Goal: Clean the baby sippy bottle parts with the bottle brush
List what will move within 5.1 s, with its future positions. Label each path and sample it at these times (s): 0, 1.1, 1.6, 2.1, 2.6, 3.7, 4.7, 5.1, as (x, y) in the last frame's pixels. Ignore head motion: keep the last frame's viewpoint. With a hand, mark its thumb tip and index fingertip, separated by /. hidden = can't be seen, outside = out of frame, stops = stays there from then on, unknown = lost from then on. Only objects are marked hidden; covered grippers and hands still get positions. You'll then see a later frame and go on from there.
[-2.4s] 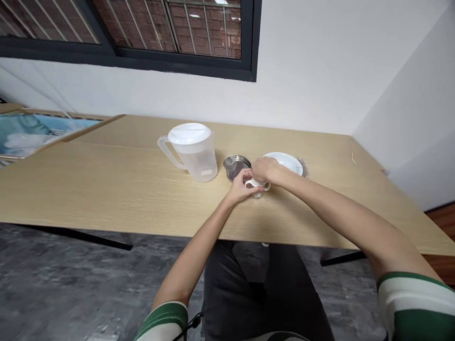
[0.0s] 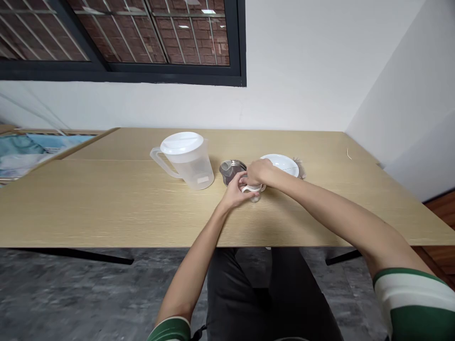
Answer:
clear dome bottle cap: (225, 170) (225, 170) (226, 166) (227, 167) (251, 162) (255, 178) stops
left hand: (259, 195)/(250, 173) (254, 192)/(250, 173) (230, 166)/(229, 165) (228, 167)/(225, 166) (252, 171)/(238, 153) (255, 197)/(255, 173) (241, 168)/(240, 177) (239, 170)/(236, 182)
right hand: (244, 182)/(252, 179) (273, 157)/(274, 161) (324, 163)/(321, 168) (321, 163)/(318, 169) (265, 173)/(268, 156) (251, 190)/(251, 175) (325, 151)/(322, 163) (321, 158)/(323, 171)

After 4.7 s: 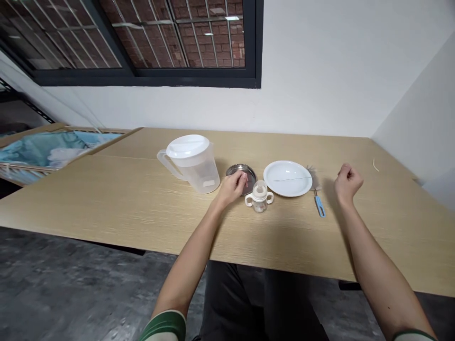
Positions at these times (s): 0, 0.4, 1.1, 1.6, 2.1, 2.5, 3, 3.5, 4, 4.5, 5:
clear dome bottle cap: (260, 187) (260, 187) (260, 187) (262, 186) (268, 178) (306, 167) (292, 181) (283, 178) stops
left hand: (246, 175)/(245, 184) (244, 177)/(241, 190) (265, 209)/(263, 192) (262, 201)/(261, 191) (263, 203)/(263, 190) (263, 202)/(263, 189) (264, 201)/(263, 188) (263, 203)/(262, 191) stops
right hand: (346, 161)/(341, 175) (341, 169)/(343, 185) (318, 178)/(327, 194) (259, 196)/(265, 180) (263, 184)/(270, 174) (297, 171)/(308, 162) (284, 184)/(291, 182) (261, 195)/(269, 185) (257, 196)/(260, 188) (255, 200)/(266, 177) (260, 197)/(268, 179)

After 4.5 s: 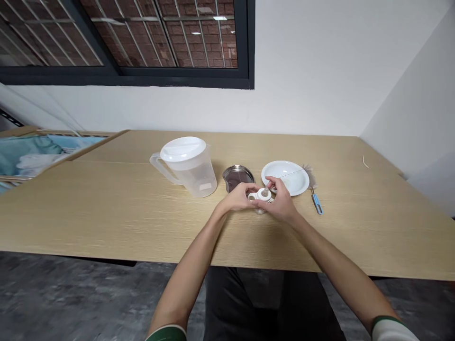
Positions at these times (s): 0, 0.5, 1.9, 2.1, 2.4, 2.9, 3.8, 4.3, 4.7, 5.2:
white screw collar ring: (264, 194) (260, 192) (267, 186) (268, 185) (272, 185) (299, 174) (288, 187) stops
clear silicone nipple: (265, 191) (261, 189) (265, 189) (266, 189) (266, 189) (264, 188) (264, 188) (264, 188) (266, 189) (297, 169)
left hand: (262, 208)/(265, 194) (263, 207)/(263, 193) (264, 193)/(265, 193) (264, 192)/(265, 193) (264, 194)/(264, 194) (265, 194)/(264, 194) (264, 194)/(265, 193) (264, 194)/(265, 190) (266, 197)/(267, 190) (266, 200)/(263, 187)
right hand: (255, 202)/(265, 178) (260, 198)/(267, 180) (272, 187)/(267, 190) (273, 186)/(268, 192) (278, 179)/(269, 185) (291, 175)/(294, 170) (284, 186)/(287, 186) (280, 184)/(283, 180) (262, 195)/(263, 186) (300, 171)/(299, 162)

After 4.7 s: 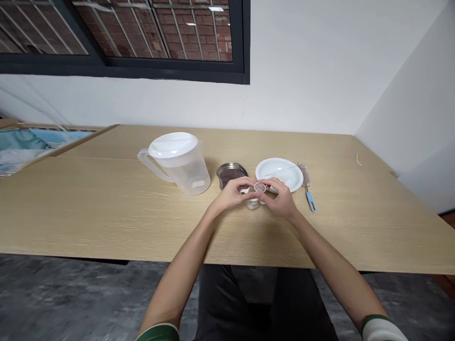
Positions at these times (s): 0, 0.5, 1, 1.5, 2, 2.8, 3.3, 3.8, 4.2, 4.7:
clear plastic pitcher with white lid: (179, 162) (179, 162) (179, 162) (179, 162) (179, 162) (179, 162) (182, 165) (202, 171) (225, 178) (234, 173)
clear silicone nipple: (259, 188) (290, 167) (286, 172) (288, 176) (293, 180) (289, 179) stops
left hand: (259, 195)/(261, 189) (259, 198)/(257, 185) (257, 198)/(255, 184) (257, 202)/(255, 186) (256, 200)/(255, 184) (129, 152)/(130, 162) (141, 148)/(149, 160) unknown
right hand: (256, 193)/(256, 184) (293, 170)/(292, 160) (281, 175)/(283, 166) (284, 176)/(287, 172) (291, 179)/(293, 177) (342, 163)/(335, 164) (343, 170)/(338, 172) (335, 170)/(331, 174) (333, 169)/(330, 173) (330, 169)/(327, 173)

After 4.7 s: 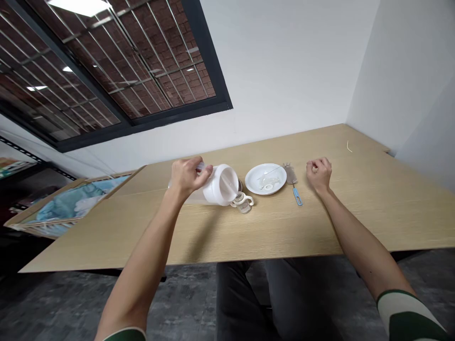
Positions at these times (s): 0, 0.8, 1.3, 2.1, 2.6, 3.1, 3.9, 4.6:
clear plastic pitcher with white lid: (208, 186) (210, 184) (209, 184) (208, 188) (203, 184) (196, 181) (242, 173) (242, 162)
left hand: (209, 167)/(200, 173) (219, 167)/(210, 171) (218, 168)/(209, 171) (201, 169)/(194, 175) unknown

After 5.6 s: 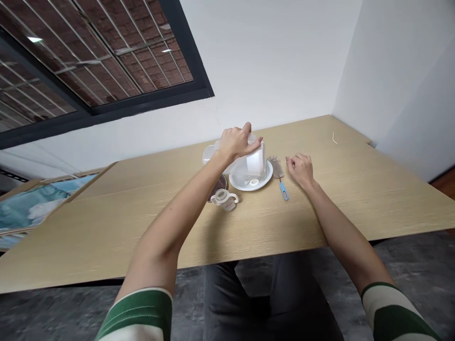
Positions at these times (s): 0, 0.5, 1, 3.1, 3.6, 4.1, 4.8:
clear plastic pitcher with white lid: (238, 161) (212, 159) (230, 170) (145, 196) stops
left hand: (260, 139)/(247, 132) (233, 138)/(221, 131) (247, 148)/(238, 139) (89, 191)/(102, 203) (109, 188)/(126, 191) (84, 198)/(97, 208) (237, 169)/(234, 170)
right hand: (287, 159)/(290, 167) (287, 161)/(286, 162) (289, 161)/(288, 162) (289, 160)/(293, 167) (289, 160)/(292, 167) (288, 160)/(292, 167) (281, 189)/(287, 191)

